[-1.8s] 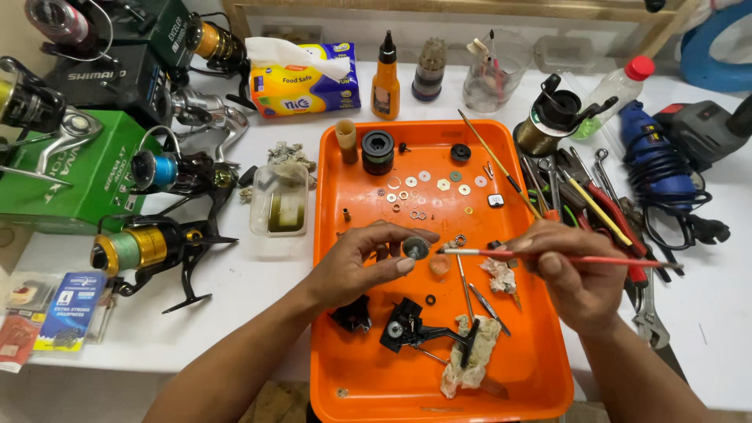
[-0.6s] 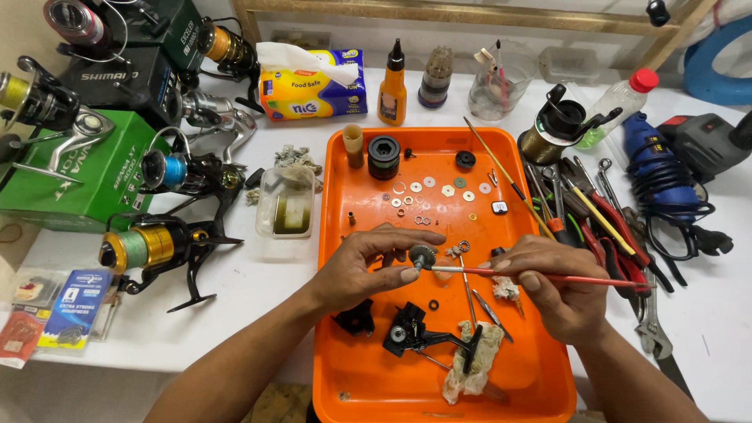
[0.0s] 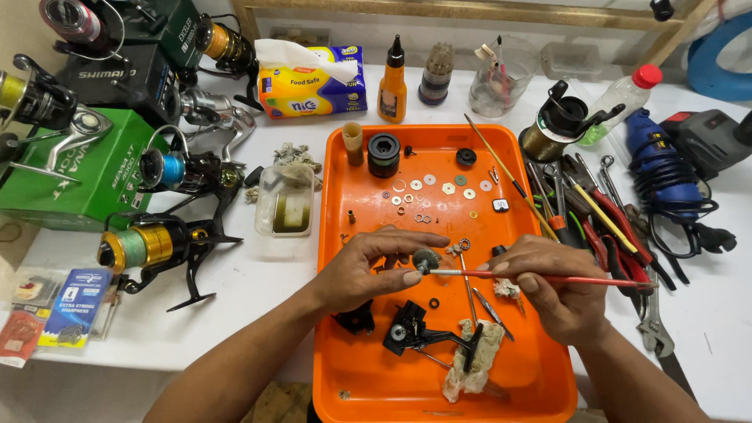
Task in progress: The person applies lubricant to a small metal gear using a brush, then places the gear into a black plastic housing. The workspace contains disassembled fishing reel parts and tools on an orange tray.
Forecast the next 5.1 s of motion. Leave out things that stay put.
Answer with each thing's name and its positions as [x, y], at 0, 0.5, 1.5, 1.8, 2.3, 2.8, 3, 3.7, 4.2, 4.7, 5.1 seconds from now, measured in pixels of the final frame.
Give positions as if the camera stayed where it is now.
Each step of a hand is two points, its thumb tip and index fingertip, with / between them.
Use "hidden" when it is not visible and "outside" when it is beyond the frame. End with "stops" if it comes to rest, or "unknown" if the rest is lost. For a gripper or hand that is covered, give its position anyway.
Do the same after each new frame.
red-handled thin brush: [538, 278] [539, 281] [537, 283] [535, 281] [524, 287] [532, 280] [548, 262] [502, 250] [544, 265] [540, 270] [527, 280]
small metal gear with shaft: [425, 261] [421, 256] [417, 252] [417, 252] [414, 253] [419, 252] [418, 249] [413, 256] [412, 251] stops
left hand: [423, 278]/[441, 255] [419, 270]/[436, 254] [414, 271]/[429, 248] [414, 274]/[423, 253] [411, 267]/[409, 241] [417, 268]/[416, 239] [418, 266]/[419, 235] [419, 279]/[421, 228] [410, 270]/[414, 246] stops
right hand: [523, 274]/[494, 272] [521, 277]/[492, 273] [518, 281]/[493, 275] [522, 280]/[496, 274] [500, 283]/[482, 276] [514, 278]/[493, 272] [539, 257]/[517, 257] [509, 252]/[492, 252] [535, 266]/[523, 256] [524, 270]/[510, 260] [513, 282]/[495, 268]

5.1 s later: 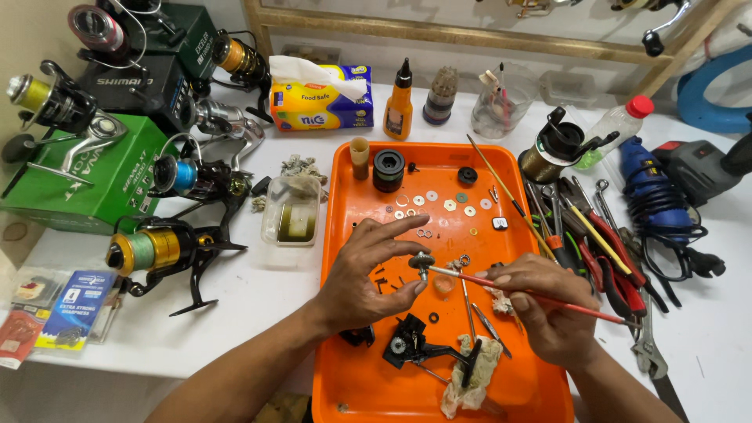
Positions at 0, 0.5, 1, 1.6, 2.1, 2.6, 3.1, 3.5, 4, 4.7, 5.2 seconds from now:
red-handled thin brush: [529, 295] [524, 317] [523, 318] [513, 331] [553, 276] [551, 288] [555, 283] [563, 271] [539, 279] [567, 260] [498, 267]
small metal gear with shaft: [422, 262] [419, 258] [418, 261] [423, 266] [434, 280] [437, 287] [436, 285] [433, 281] [433, 288] [427, 277] [426, 314]
left hand: [418, 283]/[424, 255] [418, 278]/[421, 254] [417, 282]/[419, 257] [423, 278]/[417, 255] [427, 277]/[429, 269] [434, 285]/[434, 271] [427, 281]/[432, 274] [428, 289]/[429, 270] [437, 290]/[435, 273] [426, 289]/[430, 264] [419, 334]/[431, 304]
right hand: [515, 296]/[498, 282] [500, 309]/[489, 295] [496, 311]/[486, 296] [482, 314]/[477, 302] [545, 269]/[535, 271] [530, 279]/[517, 279] [537, 272]/[522, 271] [553, 260]/[537, 267] [530, 272]/[512, 277] [553, 247]/[536, 260] [473, 263]/[473, 271]

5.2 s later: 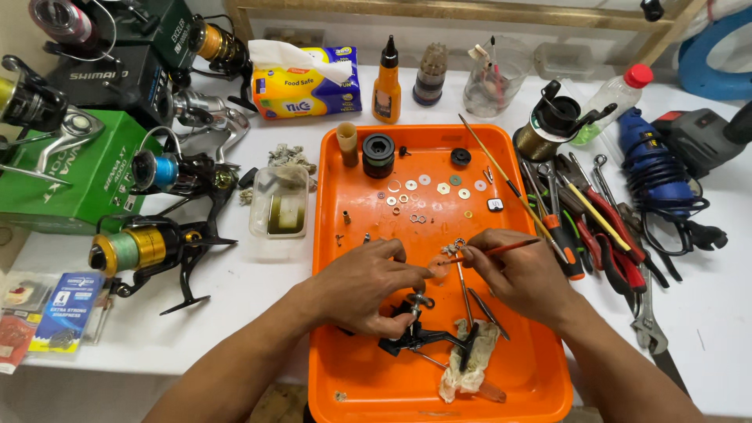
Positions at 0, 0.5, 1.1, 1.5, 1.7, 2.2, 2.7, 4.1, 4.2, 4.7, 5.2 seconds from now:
red-handled thin brush: [491, 250] [485, 252] [551, 258] [532, 292] [536, 293] [543, 290] [542, 265] [545, 248] [534, 245] [497, 246] [513, 248]
small metal gear with shaft: [419, 301] [420, 301] [422, 283] [426, 284] [426, 285] [429, 287] [430, 290] [420, 275] [422, 283] [423, 291] [419, 274]
left hand: [412, 321]/[424, 291] [413, 322]/[418, 291] [420, 298]/[431, 271] [418, 287]/[435, 266] [421, 288]/[431, 269] [423, 288]/[429, 271] [426, 296]/[446, 272] [420, 282]/[430, 258] [422, 295]/[430, 267] [425, 300]/[434, 276] [412, 278]/[419, 262]
right hand: [466, 247]/[466, 255] [460, 247]/[463, 256] [536, 249]/[517, 258] [509, 285]/[491, 285] [510, 285]/[494, 286] [521, 282]/[503, 283] [530, 256]/[509, 267] [549, 237]/[536, 246] [535, 235]/[522, 245] [499, 234]/[491, 253] [524, 233]/[514, 245]

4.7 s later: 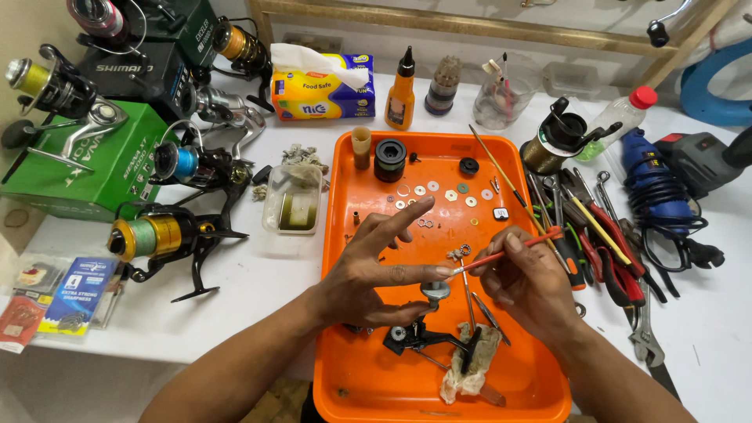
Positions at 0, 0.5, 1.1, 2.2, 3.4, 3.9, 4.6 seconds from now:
red-handled thin brush: [505, 251] [521, 254] [516, 337] [507, 233] [493, 275] [492, 278] [492, 289]
small metal gear with shaft: [435, 289] [431, 273] [434, 268] [400, 221] stops
left hand: [436, 299]/[446, 275] [423, 278]/[432, 261] [424, 265]/[417, 266] [404, 240]/[403, 209] [409, 245]/[409, 217] [406, 236]/[406, 213] [404, 237]/[406, 212]
right hand: [509, 240]/[499, 258] [533, 240]/[522, 251] [487, 328]/[481, 311] [521, 237]/[487, 215] [492, 279]/[484, 268] [493, 284]/[483, 267] [488, 286]/[479, 275]

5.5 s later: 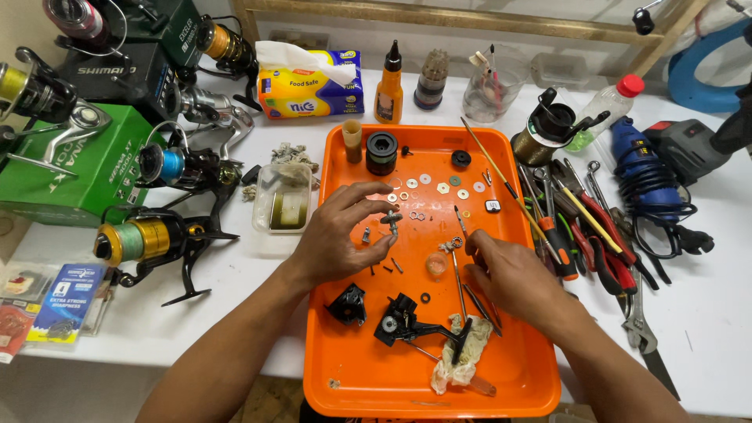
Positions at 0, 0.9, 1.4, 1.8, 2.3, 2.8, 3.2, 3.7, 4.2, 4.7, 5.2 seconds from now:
red-handled thin brush: [476, 258] [476, 276] [477, 279] stops
small metal gear with shaft: [391, 219] [391, 219] [390, 220] [391, 221] [405, 245] [424, 272] [436, 295] [434, 295] [436, 306] [436, 311] [460, 270]
left hand: [394, 235]/[395, 210] [393, 236]/[393, 209] [393, 237]/[393, 211] [394, 238]/[395, 212] [403, 259]/[414, 233] [417, 277]/[435, 257] [430, 292]/[447, 285] [429, 296]/[445, 281] [428, 304]/[444, 291] [431, 309]/[445, 297] [426, 302]/[438, 246]
right hand: [472, 268]/[471, 252] [472, 274]/[467, 267] [476, 275]/[468, 269] [468, 273]/[471, 264] [462, 251]/[466, 242] [447, 275]/[444, 259] [441, 300]/[436, 270] [441, 301]/[438, 279] [438, 317]/[435, 293] [438, 319]/[432, 299] [458, 281]/[453, 270]

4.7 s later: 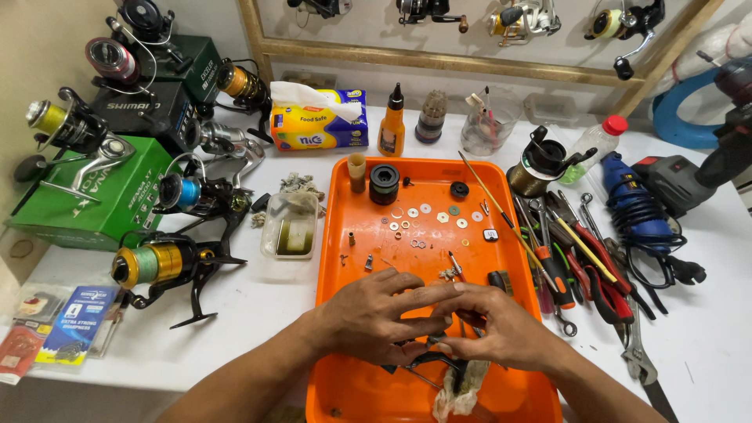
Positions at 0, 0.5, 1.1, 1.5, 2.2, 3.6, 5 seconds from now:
small metal gear with shaft: [436, 337] [459, 298] [501, 250] [495, 256] [491, 262] [495, 262] [504, 280]
black reel housing with foot: [414, 361] [414, 361] [414, 361] [414, 361] [404, 336] [406, 352] [419, 290]
left hand: [431, 335]/[444, 324] [426, 328]/[437, 274] [421, 306]/[426, 279] [450, 376]/[461, 339] [483, 399]/[464, 389] [385, 382]/[424, 333] [416, 329]/[429, 261]
right hand: [438, 346]/[432, 326] [457, 308]/[452, 297] [502, 259]/[497, 242] [498, 262]/[492, 247] [497, 270]/[488, 254] [502, 269]/[493, 253] [520, 289]/[493, 270]

